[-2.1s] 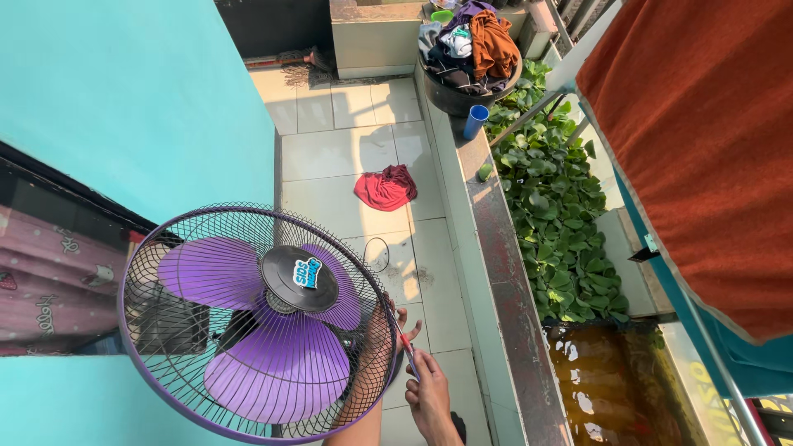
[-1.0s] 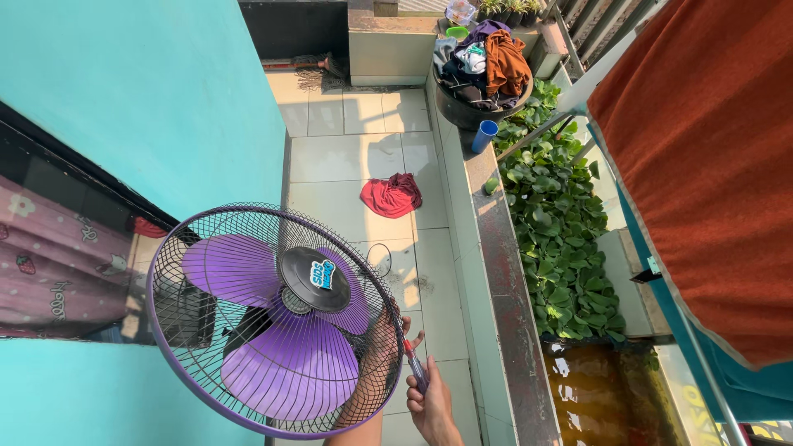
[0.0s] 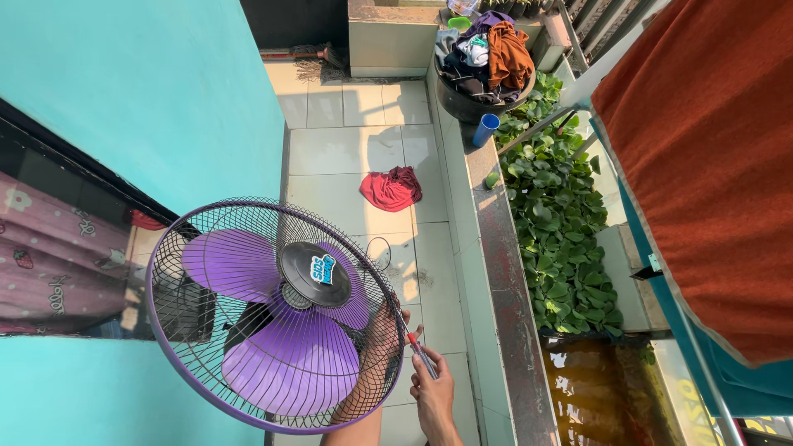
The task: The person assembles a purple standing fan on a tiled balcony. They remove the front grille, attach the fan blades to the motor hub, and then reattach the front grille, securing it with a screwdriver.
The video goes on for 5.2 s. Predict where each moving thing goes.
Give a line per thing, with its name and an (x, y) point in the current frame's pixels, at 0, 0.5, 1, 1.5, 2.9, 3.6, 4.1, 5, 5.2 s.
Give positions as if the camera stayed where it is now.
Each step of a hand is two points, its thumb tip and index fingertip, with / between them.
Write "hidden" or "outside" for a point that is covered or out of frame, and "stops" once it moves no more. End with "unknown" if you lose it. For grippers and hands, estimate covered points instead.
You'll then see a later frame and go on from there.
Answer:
red and blue screwdriver: (415, 343) (412, 346) (414, 346) (412, 346) (473, 349) (505, 327) (515, 323) hidden hidden
purple-rimmed front fan grille: (285, 305) (285, 306) (281, 303) (279, 302) (268, 337) (268, 337) (268, 337) (300, 277) (297, 298)
left hand: (386, 304)/(393, 303) (385, 302)/(391, 303) (384, 300)/(391, 303) (385, 300)/(392, 302) (403, 318)/(412, 311) (503, 332)/(502, 333) (478, 327)/(475, 329) (212, 427)/(174, 417) (218, 378)/(176, 377)
right hand: (422, 356)/(419, 354) (419, 357)/(417, 356) (421, 356)/(418, 355) (421, 356)/(418, 358) (476, 361)/(473, 357) (506, 333)/(514, 330) (509, 336)/(524, 322) (365, 255)/(365, 275) (373, 256)/(372, 273)

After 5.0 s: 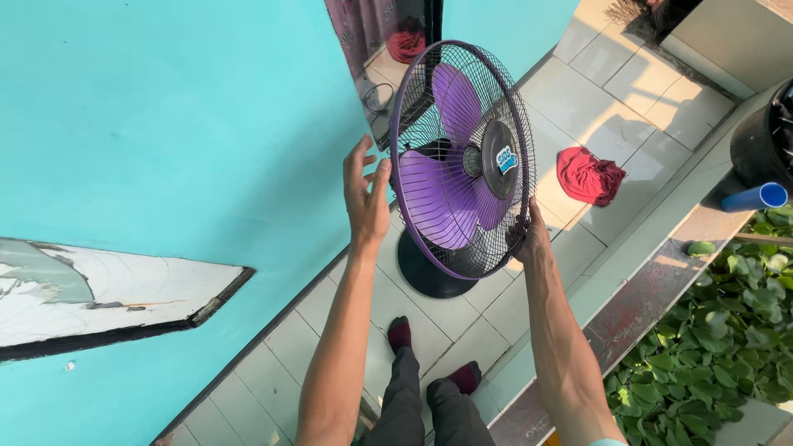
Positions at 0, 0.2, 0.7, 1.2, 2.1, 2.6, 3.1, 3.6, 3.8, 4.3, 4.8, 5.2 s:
purple-rimmed front fan grille: (477, 161) (479, 162) (482, 153) (543, 171) (556, 268) (552, 256) (538, 266) stops
purple fan blades: (458, 164) (458, 164) (458, 164) (458, 164) (458, 164) (458, 164) (458, 164) (458, 164) (458, 164) (488, 174) (492, 171) (493, 183)
black standing fan with rear grille: (431, 155) (431, 155) (431, 155) (431, 155) (431, 155) (431, 155) (431, 155) (431, 155) (431, 155) (451, 175) (459, 182) (459, 182)
left hand: (386, 166)/(369, 140) (412, 144)/(391, 119) (408, 138)/(392, 114) (511, 160)/(498, 141) (571, 295)/(563, 287) (519, 319)/(533, 312) (507, 321)/(501, 304) (457, 268)/(450, 265) (417, 226)/(413, 227) (453, 204)/(461, 162) (449, 134)/(447, 124) (478, 175)/(479, 175)
right hand: (536, 194)/(517, 209) (542, 199)/(525, 212) (547, 192)/(539, 208) (577, 222)/(560, 238) (503, 315)/(490, 317) (503, 306)/(483, 300) (516, 319)/(502, 320) (541, 227)/(534, 225) (512, 197)/(519, 194) (494, 188)/(527, 180) (509, 186)/(530, 186) (520, 215)/(513, 218)

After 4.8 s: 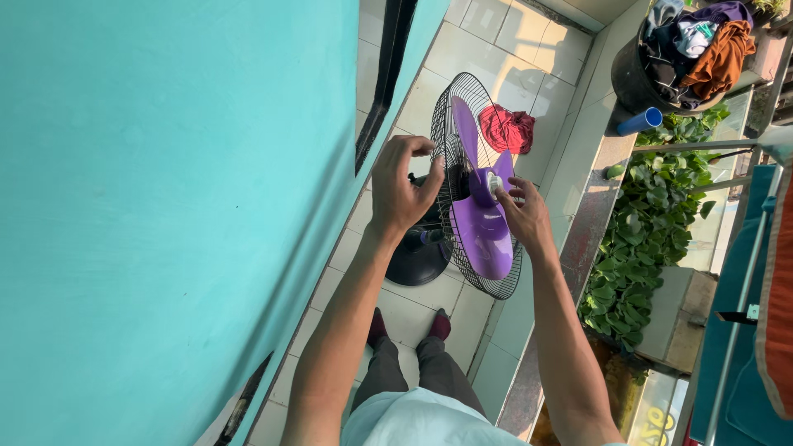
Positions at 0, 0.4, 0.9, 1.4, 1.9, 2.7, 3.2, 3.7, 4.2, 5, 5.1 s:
purple fan blades: (488, 187) (483, 193) (491, 192) (474, 198) (472, 196) stops
left hand: (442, 165)/(436, 154) (462, 185)/(460, 183) (489, 249)/(466, 181) (461, 217)/(451, 167) (465, 215)/(453, 166) (466, 213)/(456, 166) (464, 217)/(456, 169) (465, 217)/(457, 170) stops
right hand: (497, 190)/(512, 180) (505, 208)/(494, 210) (488, 243)/(470, 239) (449, 258)/(438, 249) (431, 236)/(437, 215) (446, 208)/(432, 207) (445, 211)/(431, 205) stops

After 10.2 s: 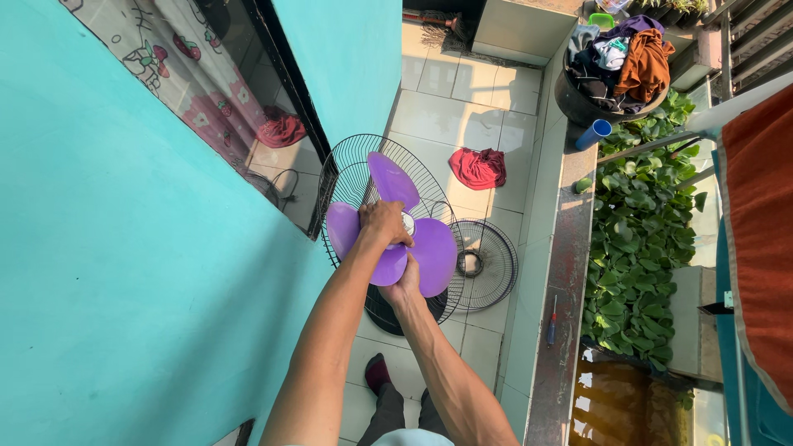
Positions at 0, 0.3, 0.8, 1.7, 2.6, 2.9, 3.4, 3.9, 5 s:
purple fan blades: (401, 227) (404, 228) (404, 226) (404, 228) (403, 229) (401, 228) (400, 229) (399, 228) (502, 174)
black standing fan with rear grille: (377, 230) (377, 230) (377, 230) (377, 230) (377, 230) (377, 230) (377, 230) (377, 230) (370, 249)
left hand: (412, 246)/(399, 210) (414, 248)/(401, 209) (411, 247)/(395, 217) (417, 245)/(401, 212) (416, 246)/(404, 212) (417, 245)/(407, 207) (417, 244)/(401, 206) (414, 246)/(402, 211) (374, 269)/(355, 227)
right hand: (400, 248)/(385, 238) (402, 249)/(388, 238) (413, 241)/(389, 235) (416, 241)/(392, 231) (415, 242)/(392, 233) (417, 245)/(394, 234) (418, 241)/(389, 233) (415, 244)/(388, 236) (369, 335)/(386, 298)

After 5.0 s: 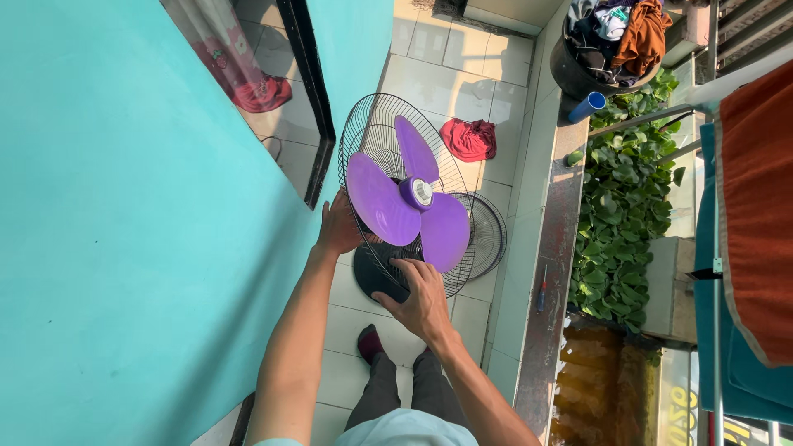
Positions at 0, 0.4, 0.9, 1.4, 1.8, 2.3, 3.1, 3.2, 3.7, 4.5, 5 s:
black standing fan with rear grille: (375, 213) (430, 200) (501, 177) (505, 174) (502, 175) (480, 177) (383, 214) (381, 213) (383, 219) (397, 203) (391, 199)
left hand: (376, 235)/(358, 191) (439, 225)/(420, 178) (498, 208)/(489, 153) (501, 205)/(491, 150) (501, 207)/(493, 153) (482, 207)/(472, 155) (406, 231)/(381, 187) (400, 232)/(377, 188) (402, 166)/(384, 149) (416, 210)/(397, 146) (418, 213)/(400, 149)
right hand: (378, 296)/(396, 260) (459, 269)/(474, 249) (547, 240)/(554, 234) (557, 229)/(563, 224) (548, 237)/(548, 222) (521, 242)/(519, 227) (403, 290)/(405, 266) (402, 289)/(403, 266) (398, 284)/(395, 256) (393, 289)/(389, 267) (392, 233)/(390, 225)

